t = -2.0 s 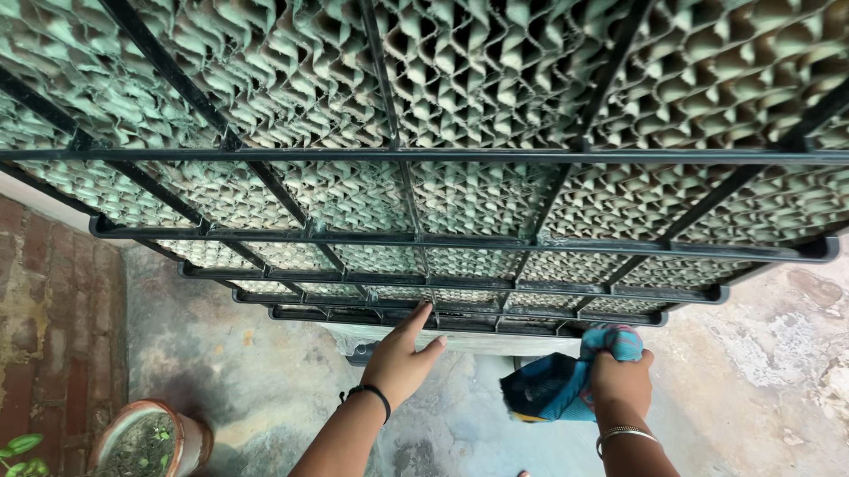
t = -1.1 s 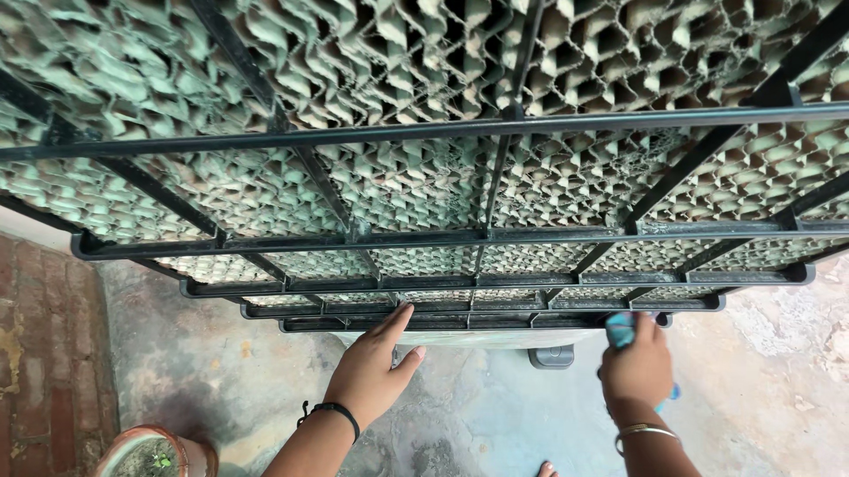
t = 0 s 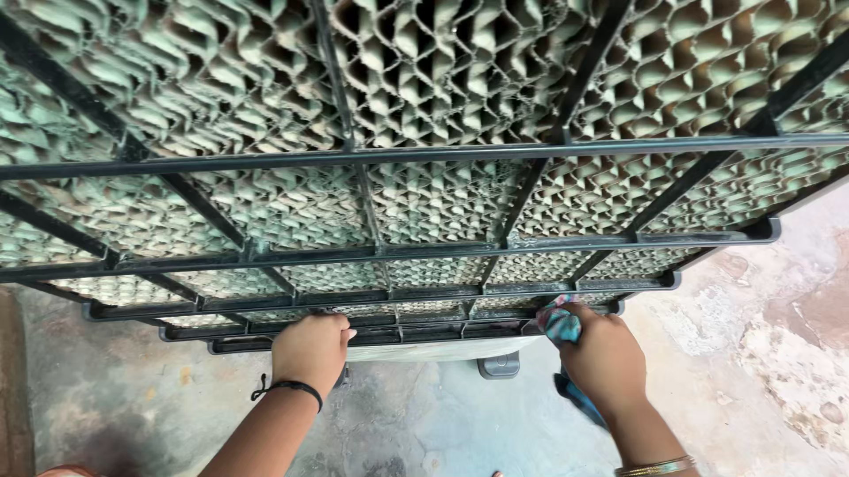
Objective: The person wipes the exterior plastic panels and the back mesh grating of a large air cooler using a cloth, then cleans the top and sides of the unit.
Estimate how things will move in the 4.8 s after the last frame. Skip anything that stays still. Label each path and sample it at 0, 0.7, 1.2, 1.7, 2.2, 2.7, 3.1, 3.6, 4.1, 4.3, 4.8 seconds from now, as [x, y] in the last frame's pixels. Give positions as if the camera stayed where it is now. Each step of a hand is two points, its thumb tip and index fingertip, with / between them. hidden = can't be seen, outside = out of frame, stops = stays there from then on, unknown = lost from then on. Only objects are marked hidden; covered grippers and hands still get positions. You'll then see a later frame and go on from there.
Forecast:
blue and pink patterned cloth: [561, 330] [588, 391] [480, 372] [398, 371] [403, 432] [551, 370] [537, 342] [525, 368] [538, 367] [531, 361] [509, 366]
left hand: [351, 330]/[341, 340] [349, 328]/[340, 335] [428, 313]/[435, 314] [374, 323]/[344, 316] [388, 374]/[384, 333] [385, 309]/[384, 305] [428, 342]/[421, 308] [433, 332]/[428, 299] [428, 331]/[427, 296] [425, 331]/[423, 294] [422, 334]/[418, 295]
right hand: [561, 337]/[568, 309] [596, 328]/[589, 321] [529, 336]/[494, 315] [454, 331]/[456, 320] [443, 419]/[456, 409] [653, 328]/[622, 305] [520, 360]/[530, 357] [541, 336]/[546, 323] [547, 326]/[547, 318] [553, 333]/[551, 322] [522, 333]/[524, 318]

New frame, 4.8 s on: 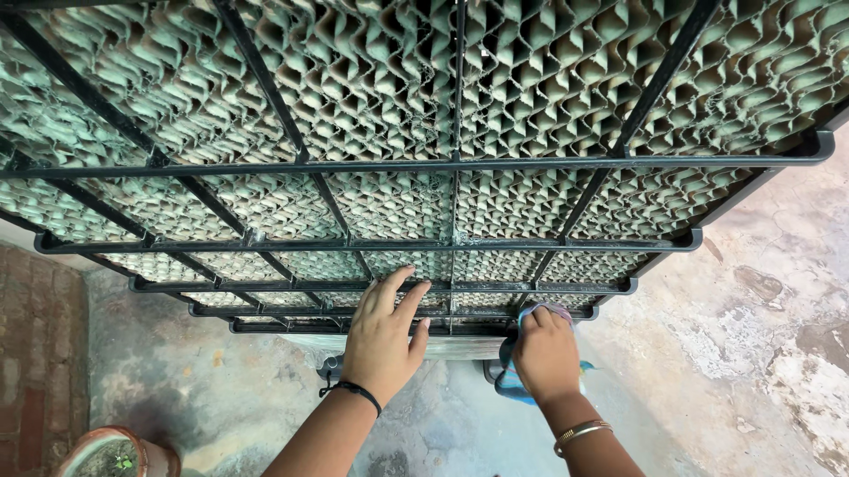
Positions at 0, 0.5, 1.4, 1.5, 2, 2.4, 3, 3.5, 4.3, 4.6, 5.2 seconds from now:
blue and pink patterned cloth: [512, 368] [479, 353] [471, 350] [477, 345] [464, 350] [473, 336] [461, 337] [481, 337] [533, 348] [537, 356] [625, 329]
left hand: [424, 319]/[425, 283] [424, 327]/[428, 283] [406, 326]/[422, 275] [404, 330]/[419, 278] [405, 334]/[417, 280] [400, 333]/[413, 281] [400, 327]/[414, 278] [409, 317]/[414, 273] [420, 291]/[425, 292] [420, 289]/[422, 289] [466, 272]/[468, 259]
right hand: [529, 338]/[533, 324] [491, 346]/[494, 320] [489, 326]/[489, 307] [500, 328]/[497, 312] [495, 304]/[495, 283] [504, 303]/[507, 294] [497, 310]/[499, 299] [519, 315]/[517, 305] [560, 326]/[563, 298] [577, 329]/[579, 302] [721, 284]/[705, 256]

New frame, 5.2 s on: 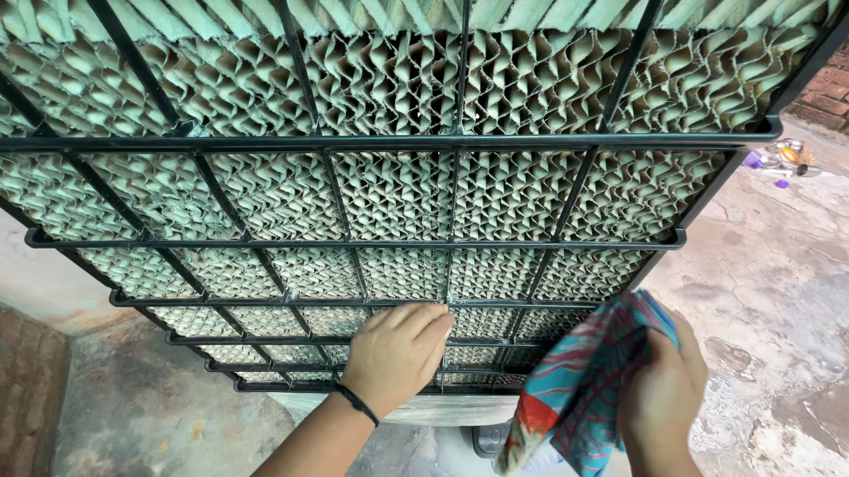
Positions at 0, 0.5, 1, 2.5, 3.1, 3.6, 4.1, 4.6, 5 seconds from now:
blue and pink patterned cloth: [584, 382] [540, 409] [526, 424] [281, 385] [197, 368] [141, 323] [40, 282] [16, 344] [78, 359]
left hand: [440, 336]/[441, 324] [457, 317]/[451, 319] [455, 315]/[445, 319] [170, 303]/[173, 294] [77, 291]/[79, 290] [15, 230]/outside [32, 229]/outside [41, 238]/outside [50, 239]/outside
right hand: [654, 336]/[639, 312] [573, 333]/[573, 311] [563, 334]/[561, 320] [323, 300]/[330, 282] [234, 283]/[243, 262] [169, 286]/[165, 262] [51, 271]/[64, 251] [47, 343]/[35, 310] [116, 347]/[108, 312]

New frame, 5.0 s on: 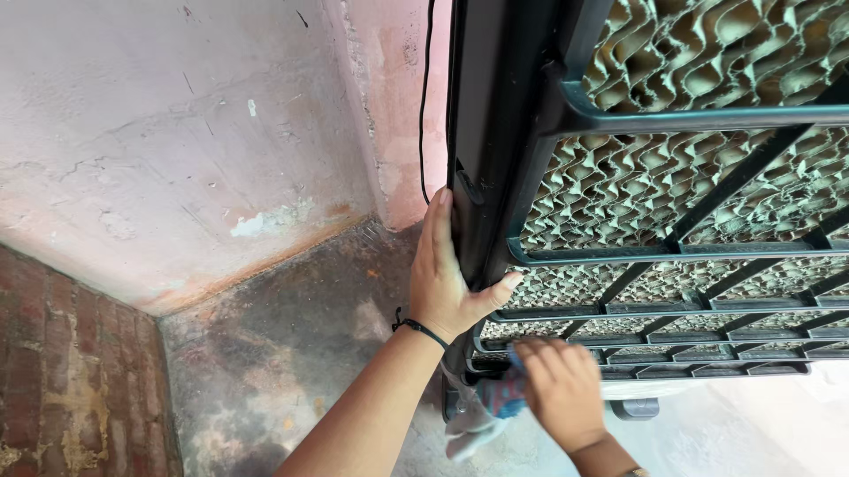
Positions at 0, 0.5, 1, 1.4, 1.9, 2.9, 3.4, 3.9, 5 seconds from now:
blue and pink patterned cloth: [494, 397] [509, 405] [519, 396] [538, 401] [564, 405] [669, 367] [660, 366] [641, 380] [747, 375]
left hand: [519, 279]/[439, 196] [514, 275]/[435, 193] [511, 277]/[434, 199] [514, 276]/[434, 196] [514, 279]/[435, 198] [557, 314]/[469, 317] [562, 314]/[469, 314] [561, 317]/[467, 311] [663, 362]/[683, 307]
right hand: [522, 381]/[513, 345] [537, 365]/[528, 337] [561, 375]/[551, 348] [574, 359]/[579, 337] [610, 364]/[603, 335] [677, 335]/[668, 310] [676, 325]/[671, 308] [660, 336]/[654, 322] [768, 346]/[749, 322]

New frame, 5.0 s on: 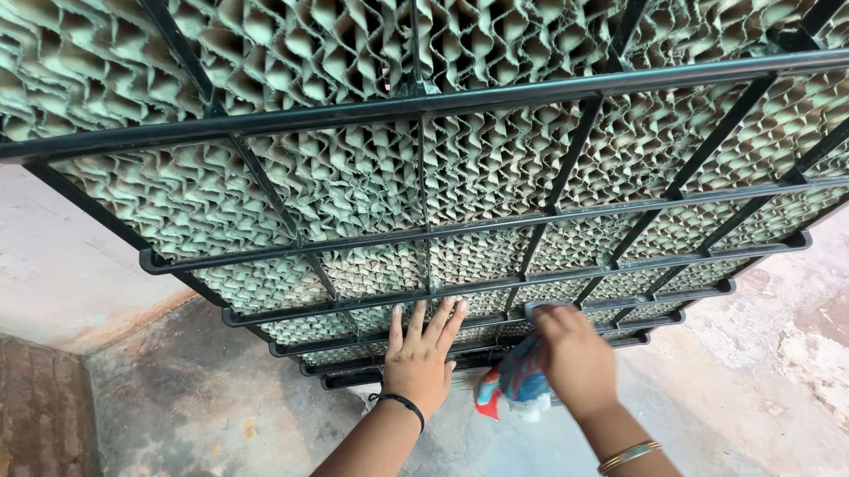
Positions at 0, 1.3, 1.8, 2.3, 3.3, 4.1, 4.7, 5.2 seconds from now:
blue and pink patterned cloth: [520, 375] [560, 376] [581, 386] [572, 391] [636, 364] [644, 352] [625, 389] [622, 382]
right hand: [544, 343]/[529, 318] [608, 353]/[592, 325] [609, 329]/[596, 310] [606, 328]/[599, 314] [711, 326]/[700, 300] [697, 303]/[683, 287] [711, 359]/[703, 348] [638, 333]/[644, 331]

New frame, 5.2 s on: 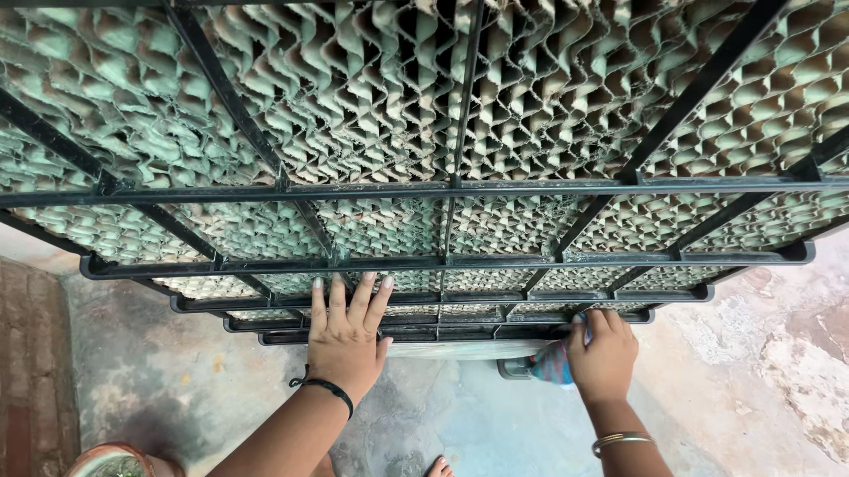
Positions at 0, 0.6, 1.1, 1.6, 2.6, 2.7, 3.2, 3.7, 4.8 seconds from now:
blue and pink patterned cloth: [554, 363] [558, 356] [504, 358] [485, 353] [493, 357] [474, 356] [496, 352] [488, 343] [427, 339]
left hand: [390, 335]/[390, 274] [393, 334]/[392, 272] [385, 335]/[390, 273] [242, 345]/[233, 310] [231, 313]/[222, 292] [239, 315]/[230, 296] [247, 313]/[226, 311] [240, 308]/[222, 300] [230, 306]/[208, 284]
right hand: [579, 316]/[587, 315] [596, 313]/[600, 307] [538, 315]/[543, 307] [531, 320]/[538, 306] [544, 323]/[541, 301] [532, 323]/[530, 303] [541, 323]/[541, 318] [543, 317]/[542, 314] [468, 308]/[468, 297]

